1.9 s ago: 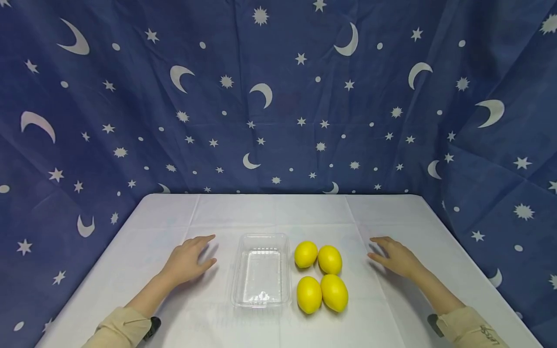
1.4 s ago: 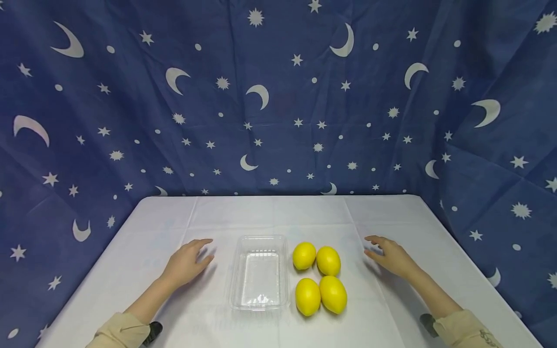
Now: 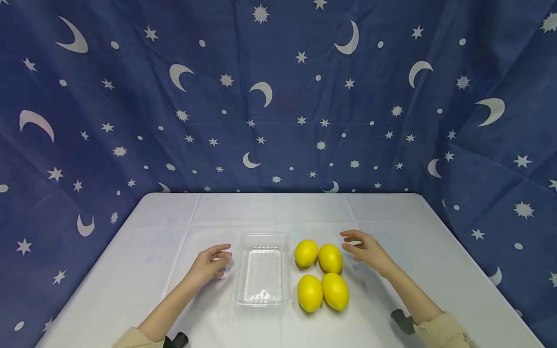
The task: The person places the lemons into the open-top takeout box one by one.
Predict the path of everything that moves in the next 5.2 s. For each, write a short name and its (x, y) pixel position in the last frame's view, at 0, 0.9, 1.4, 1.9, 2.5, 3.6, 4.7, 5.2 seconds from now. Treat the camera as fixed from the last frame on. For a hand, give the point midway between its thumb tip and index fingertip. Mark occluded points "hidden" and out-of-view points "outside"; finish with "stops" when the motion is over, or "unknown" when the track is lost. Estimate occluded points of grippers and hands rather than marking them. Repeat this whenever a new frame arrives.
yellow lemon: (331, 259) (331, 259) (330, 259) (332, 258) (332, 253) (302, 247) (270, 253) (263, 256)
left hand: (228, 252) (237, 262) stops
right hand: (340, 239) (330, 247) (329, 250) (330, 249) (331, 243) (301, 238) (266, 243) (257, 249)

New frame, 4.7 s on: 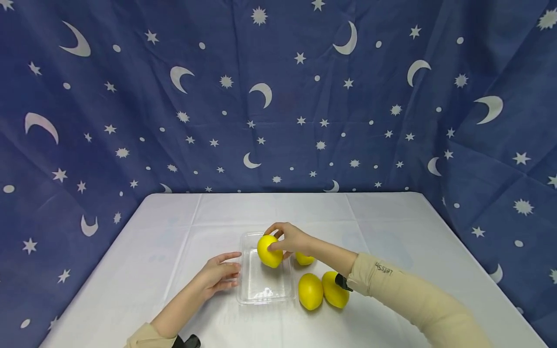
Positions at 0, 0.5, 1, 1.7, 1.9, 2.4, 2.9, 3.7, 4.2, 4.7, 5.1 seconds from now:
yellow lemon: (270, 251) (263, 255) stops
right hand: (266, 242) (257, 248) (254, 251) (258, 250) (259, 249) (260, 248) (266, 244) (282, 239) (294, 233) (309, 235) (320, 248)

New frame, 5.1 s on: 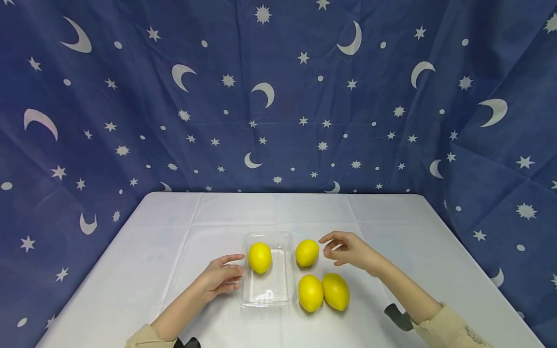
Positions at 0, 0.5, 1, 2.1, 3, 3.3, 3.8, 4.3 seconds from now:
yellow lemon: (336, 292) (336, 292) (336, 292) (337, 291) (331, 268) (320, 259) (301, 253) (290, 249)
right hand: (321, 249) (331, 267) (332, 278) (331, 282) (326, 257) (317, 249) (299, 244) (286, 240)

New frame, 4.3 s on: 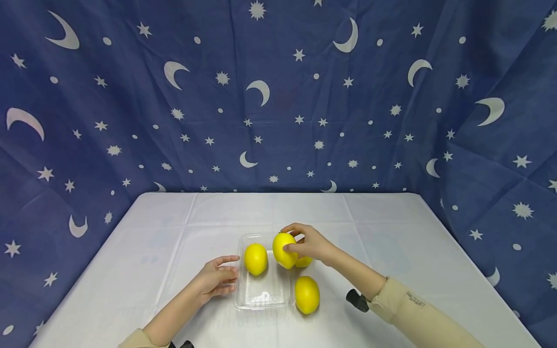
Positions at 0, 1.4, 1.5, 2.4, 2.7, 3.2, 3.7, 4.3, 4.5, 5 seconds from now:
right hand: (282, 241) (267, 247) (267, 248) (267, 255) (267, 250) (274, 247) (284, 245) (297, 241) (299, 241) (299, 246)

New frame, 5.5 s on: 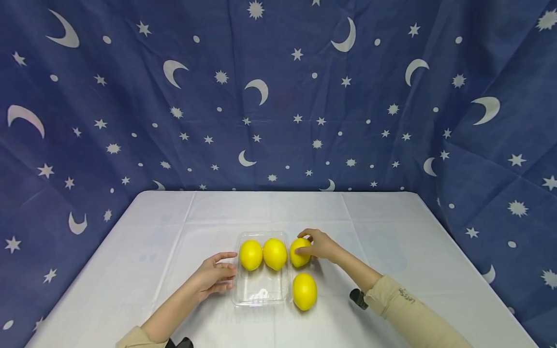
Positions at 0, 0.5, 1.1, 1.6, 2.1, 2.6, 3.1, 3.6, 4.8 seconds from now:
yellow lemon: (301, 252) (303, 250) (300, 244) (291, 249) (275, 259) (259, 276) (251, 282) stops
right hand: (296, 245) (299, 243) (297, 238) (287, 241) (270, 253) (253, 270) (245, 273) (244, 281) (247, 278)

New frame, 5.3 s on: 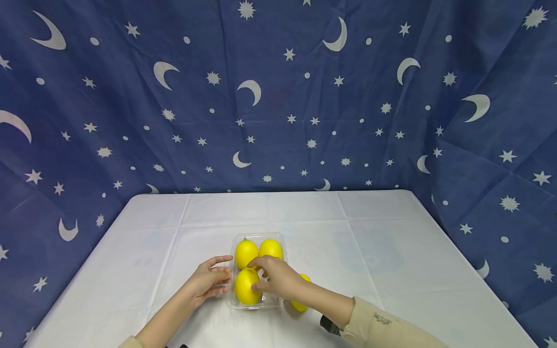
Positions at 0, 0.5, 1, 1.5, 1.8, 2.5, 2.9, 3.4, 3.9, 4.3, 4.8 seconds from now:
yellow lemon: (300, 294) (300, 294) (300, 294) (300, 294) (300, 294) (300, 294) (300, 294) (302, 293) (302, 294) (301, 288) (301, 277)
right hand: (249, 278) (256, 280) (267, 275) (279, 269) (287, 268) (300, 271) (299, 273) (293, 283) (293, 285) (295, 280) (297, 270)

